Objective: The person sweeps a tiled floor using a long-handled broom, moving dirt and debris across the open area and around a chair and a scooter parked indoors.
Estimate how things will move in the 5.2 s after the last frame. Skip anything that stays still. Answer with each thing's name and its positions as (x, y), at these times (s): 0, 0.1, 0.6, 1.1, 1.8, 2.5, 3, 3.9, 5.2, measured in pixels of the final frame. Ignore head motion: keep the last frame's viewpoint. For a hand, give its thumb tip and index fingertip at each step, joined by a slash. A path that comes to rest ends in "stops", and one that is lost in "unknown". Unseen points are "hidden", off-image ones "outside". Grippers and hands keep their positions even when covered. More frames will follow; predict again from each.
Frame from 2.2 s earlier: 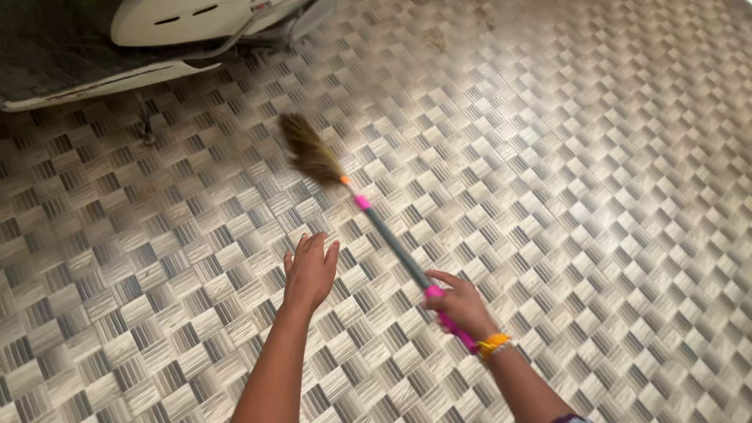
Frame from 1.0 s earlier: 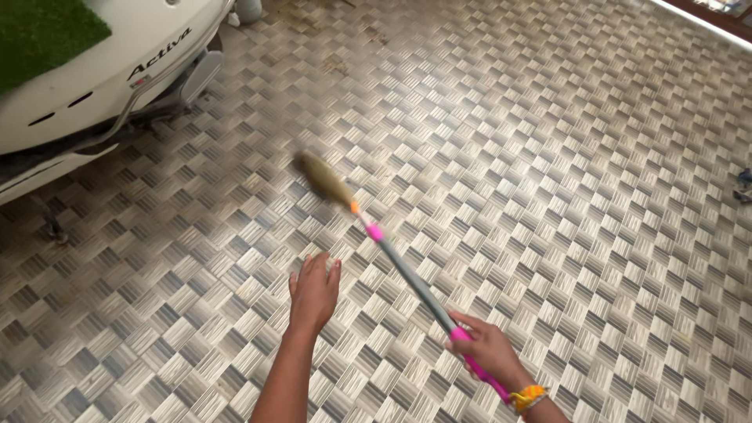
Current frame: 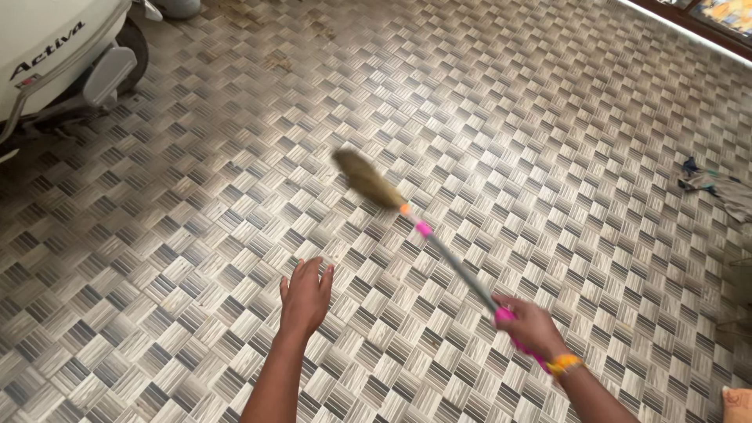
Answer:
grass broom with pink and gray handle: (432, 240) (434, 220) (465, 250) (417, 233) (337, 207) (281, 177) (321, 142) (219, 120) (243, 120)
left hand: (330, 269)/(319, 261) (333, 267)/(324, 259) (349, 256)/(338, 250) (344, 256)/(334, 250) (296, 221)/(287, 214) (247, 194)/(240, 188) (223, 180)/(216, 177) (190, 154)/(183, 152) (232, 145)/(229, 146)
right hand: (495, 322)/(492, 300) (492, 314)/(494, 285) (552, 334)/(547, 312) (512, 327)/(511, 296) (415, 292)/(417, 261) (342, 263)/(349, 235) (333, 219)/(349, 200) (252, 200)/(266, 184) (285, 199)/(299, 181)

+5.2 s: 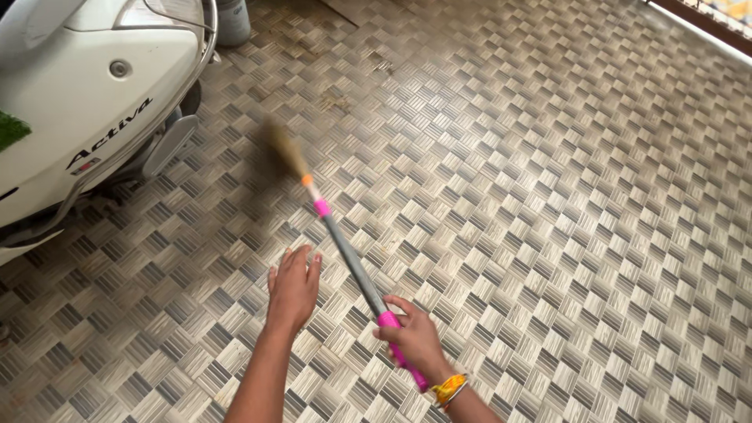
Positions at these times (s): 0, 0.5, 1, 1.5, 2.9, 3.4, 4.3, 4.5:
grass broom with pink and gray handle: (329, 222) (446, 239) (459, 283) (476, 234) (500, 294) (450, 359) (397, 255) (388, 195)
left hand: (317, 257)/(308, 248) (351, 269)/(341, 255) (389, 252)/(378, 238) (420, 245)/(408, 232) (431, 245)/(437, 239) (398, 246)/(404, 244) (373, 196)/(379, 197) (356, 180)/(362, 181)
right hand: (376, 335)/(385, 298) (475, 332)/(483, 307) (498, 387)/(499, 357) (502, 346)/(505, 323) (405, 352)/(450, 364) (349, 337)/(367, 365) (308, 256)/(338, 276) (312, 216)/(336, 223)

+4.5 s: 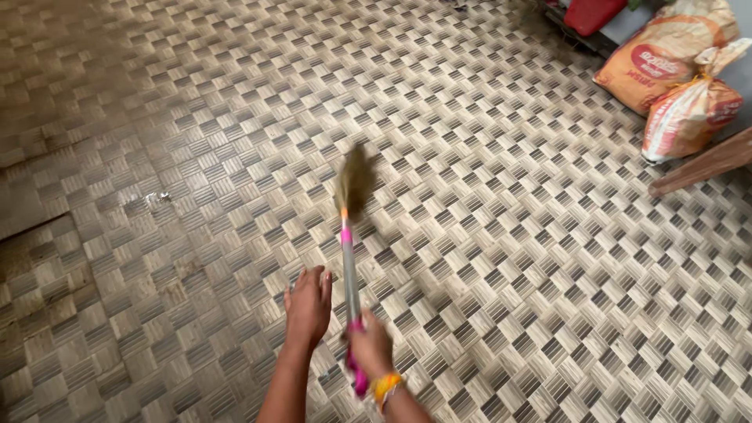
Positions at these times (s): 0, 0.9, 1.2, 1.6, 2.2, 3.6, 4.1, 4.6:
grass broom with pink and gray handle: (348, 250) (349, 219) (445, 217) (479, 243) (516, 199) (454, 200) (484, 205) (434, 160)
left hand: (329, 276)/(322, 270) (333, 264)/(326, 258) (354, 256)/(347, 251) (398, 247)/(389, 244) (443, 233)/(432, 233) (445, 211)/(432, 211) (415, 201)/(400, 200) (410, 197)/(394, 197)
right hand: (348, 331)/(355, 308) (357, 324)/(371, 290) (432, 324)/(452, 301) (467, 319)/(479, 303) (499, 285)/(515, 262) (473, 280)/(474, 250) (471, 270)/(485, 247) (460, 245)/(462, 214)

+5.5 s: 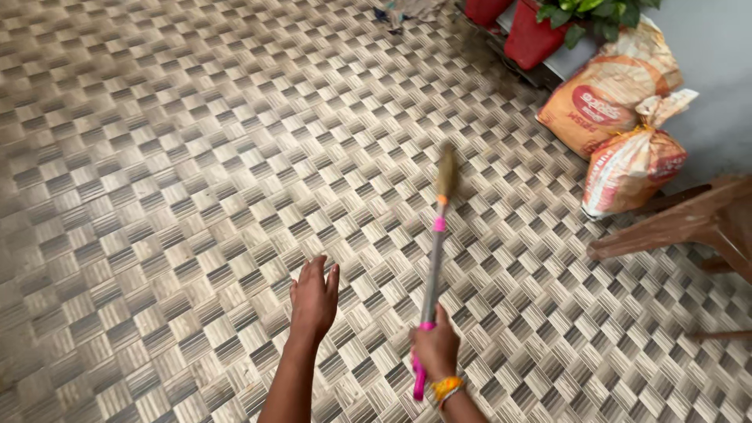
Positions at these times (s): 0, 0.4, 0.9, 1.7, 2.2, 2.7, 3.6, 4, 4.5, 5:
grass broom with pink and gray handle: (437, 241) (362, 249) (386, 214) (360, 198) (297, 225) (405, 198) (411, 148) (336, 182) (390, 133) (318, 144)
left hand: (335, 267)/(321, 257) (343, 266)/(331, 259) (325, 253)/(315, 246) (305, 236)/(297, 232) (300, 229)/(295, 227) (306, 218)/(300, 217) (306, 211)/(298, 213) (304, 197)/(295, 198) (305, 168)/(296, 169) (308, 140)/(300, 142)
right hand: (411, 330)/(433, 301) (375, 349)/(381, 307) (383, 313)/(396, 276) (370, 296)/(382, 260) (344, 317)/(345, 277) (392, 277)/(412, 250) (411, 216)/(422, 194) (367, 260)/(366, 228) (387, 200)/(399, 180) (365, 219)/(363, 194)

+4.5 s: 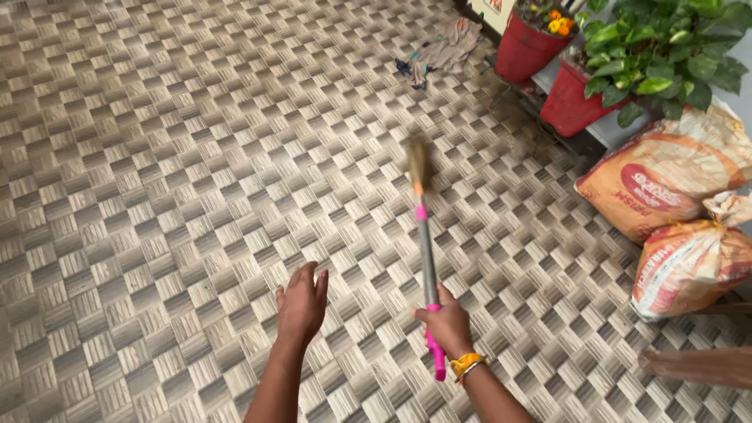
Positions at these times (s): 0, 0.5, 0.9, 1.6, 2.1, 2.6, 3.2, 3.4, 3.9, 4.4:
grass broom with pink and gray handle: (424, 229) (340, 231) (421, 191) (387, 165) (343, 188) (410, 138) (294, 198) (311, 199) (227, 201) (243, 266)
left hand: (323, 272)/(313, 265) (329, 236)/(320, 231) (337, 227)/(328, 223) (328, 199)/(316, 197) (317, 189)/(304, 189) (306, 203)/(294, 203) (280, 233)/(270, 234) (266, 243)/(255, 244) (209, 253)/(199, 255) (191, 269)/(182, 269)
right hand: (415, 312)/(431, 284) (388, 332)/(387, 294) (422, 270)/(433, 243) (412, 248)/(417, 218) (400, 256)/(395, 229) (420, 191)/(424, 181) (357, 272)/(348, 246) (347, 280)/(349, 250) (274, 276)/(276, 244) (267, 365)/(275, 325)

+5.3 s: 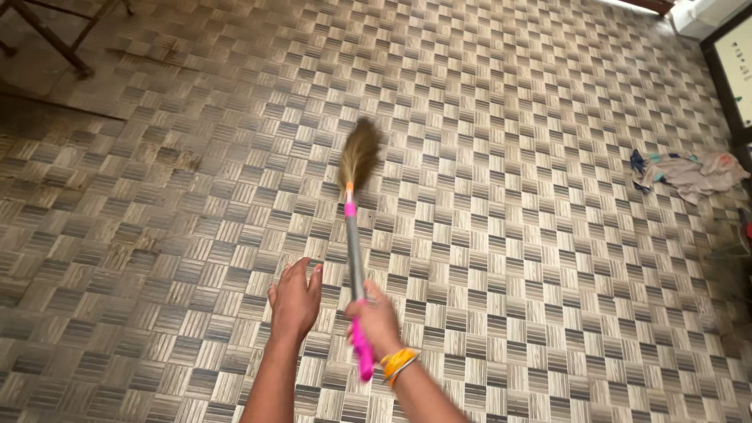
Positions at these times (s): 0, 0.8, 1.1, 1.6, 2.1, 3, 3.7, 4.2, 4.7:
grass broom with pink and gray handle: (351, 226) (342, 220) (324, 245) (394, 244) (426, 297) (465, 219) (502, 221) (510, 231) (480, 265)
left hand: (319, 268)/(306, 259) (292, 292)/(277, 284) (311, 291)/(289, 281) (367, 314)/(342, 307) (385, 341)/(358, 334) (456, 331)/(425, 329) (478, 318)/(447, 316) (476, 322)/(445, 320) (470, 351)/(438, 348)
right hand: (351, 311)/(367, 277) (339, 328)/(357, 284) (403, 358)/(393, 305) (483, 293)/(461, 269) (543, 327)/(512, 299) (562, 247)/(537, 224) (610, 227)/(586, 212) (633, 232)/(605, 212) (602, 310)/(567, 275)

